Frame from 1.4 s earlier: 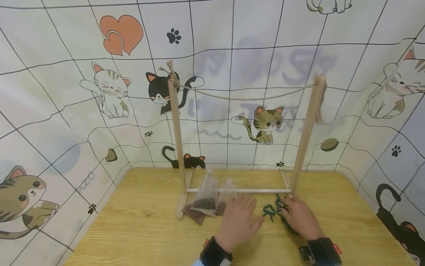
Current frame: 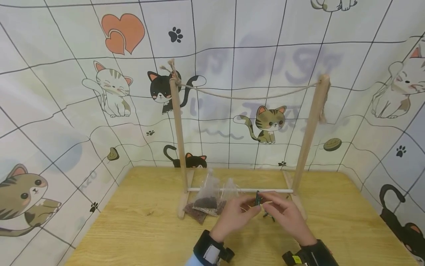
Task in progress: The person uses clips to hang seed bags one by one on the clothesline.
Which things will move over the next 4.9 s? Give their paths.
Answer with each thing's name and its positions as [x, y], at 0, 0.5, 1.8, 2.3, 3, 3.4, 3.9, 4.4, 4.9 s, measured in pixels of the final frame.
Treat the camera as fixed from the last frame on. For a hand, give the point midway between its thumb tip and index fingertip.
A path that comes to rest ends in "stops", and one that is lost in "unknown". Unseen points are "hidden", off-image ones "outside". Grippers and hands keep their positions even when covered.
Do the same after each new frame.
mesh bag of red beans: [228, 195] [228, 195] [235, 202] [236, 202] [235, 207] [242, 199] [256, 180] [273, 151] [287, 132]
green plastic clip: [258, 199] [257, 202] [266, 206] [266, 206] [268, 205] [276, 198] [289, 169] [308, 118] [318, 88]
left hand: [264, 203] [263, 205] [235, 192] [235, 187] [237, 192] [247, 189] [263, 166] [277, 138] [294, 116]
right hand: [266, 199] [267, 200] [273, 205] [274, 205] [276, 205] [286, 200] [303, 170] [325, 117] [335, 81]

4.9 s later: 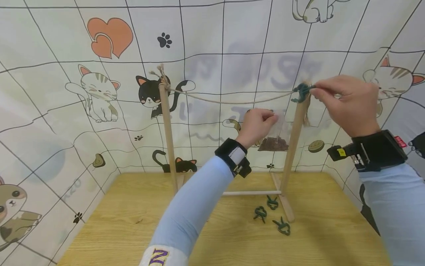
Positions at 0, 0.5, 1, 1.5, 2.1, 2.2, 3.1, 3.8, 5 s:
mesh bag of red beans: [274, 134] [280, 123] [280, 123] [282, 126] stops
green plastic clip: [301, 92] [294, 96] [293, 95] [292, 97] [287, 100] stops
left hand: [281, 119] [287, 104] [288, 103] [281, 110] [248, 114] [243, 118] [227, 172] [222, 195] [223, 201]
right hand: [317, 86] [305, 86] [298, 94] [296, 96] [298, 109] [297, 117] [275, 181] [266, 208] [267, 220]

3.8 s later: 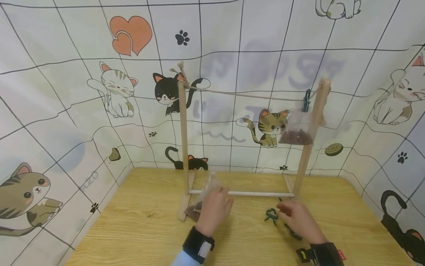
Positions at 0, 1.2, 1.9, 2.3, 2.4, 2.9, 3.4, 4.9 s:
mesh bag of black seeds: [209, 187] [209, 187] [209, 187] [209, 187] [209, 187] [209, 187] [209, 187] [215, 194]
green plastic clip: [271, 216] [270, 216] [254, 211] [252, 212] [252, 211] [251, 199] [257, 201] [260, 202]
left hand: [234, 195] [235, 201] [251, 205] [255, 212] [255, 211] [254, 201] [244, 193] [218, 185]
right hand: [279, 211] [280, 224] [266, 214] [265, 214] [266, 213] [264, 204] [267, 204] [272, 203]

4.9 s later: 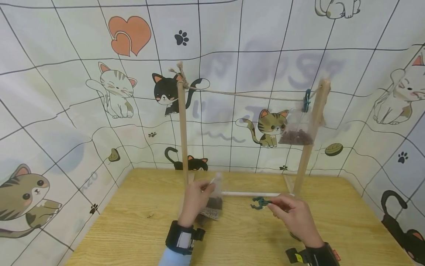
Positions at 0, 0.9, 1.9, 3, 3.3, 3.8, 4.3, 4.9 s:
mesh bag of black seeds: [214, 195] [247, 175] [270, 133] [269, 137] [269, 140] stops
green plastic clip: [260, 202] [287, 154] hidden [282, 107] [281, 111] stops
left hand: [218, 185] [251, 161] [275, 115] [278, 117] [275, 123] [257, 128] [238, 151] [232, 179]
right hand: [272, 204] [305, 160] unknown

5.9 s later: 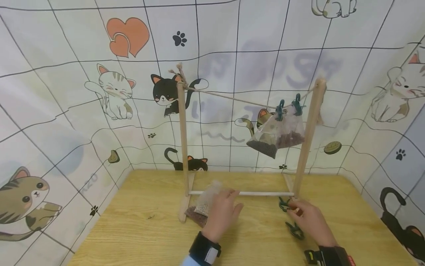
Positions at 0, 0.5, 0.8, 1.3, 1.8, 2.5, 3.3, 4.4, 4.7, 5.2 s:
mesh bag of pale seeds: [207, 201] [207, 201] [207, 201] [207, 201] [207, 201] [207, 201] [207, 201] [216, 204] [217, 205] [221, 210]
green plastic clip: [296, 231] [295, 232] [293, 230] [281, 220] [268, 209] [254, 208] [258, 210] stops
left hand: [244, 198] [262, 214] [267, 221] [265, 217] [259, 207] [261, 210] [257, 208] [219, 191] [222, 193] [224, 197]
right hand: [290, 208] [290, 224] [289, 225] [288, 222] [274, 204] [264, 205] [265, 209] [268, 213] [267, 213] [270, 209]

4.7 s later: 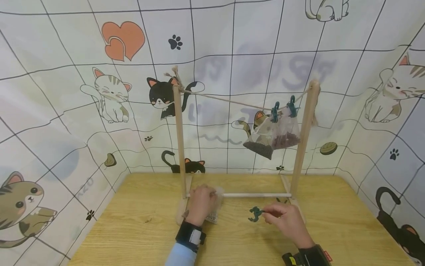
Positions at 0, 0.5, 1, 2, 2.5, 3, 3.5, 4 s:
mesh bag of pale seeds: [214, 207] [218, 210] [227, 200] [239, 145] [242, 137] [244, 137] [245, 138] [248, 140]
green plastic clip: [256, 214] [258, 211] [271, 181] [273, 112] [260, 105] [256, 109] [256, 112] [256, 113]
left hand: [220, 194] [221, 199] [229, 191] [242, 126] [248, 117] [253, 114] [255, 116] [254, 122]
right hand: [265, 214] [268, 210] [284, 185] [288, 113] [270, 104] [264, 106] [262, 112] [261, 112]

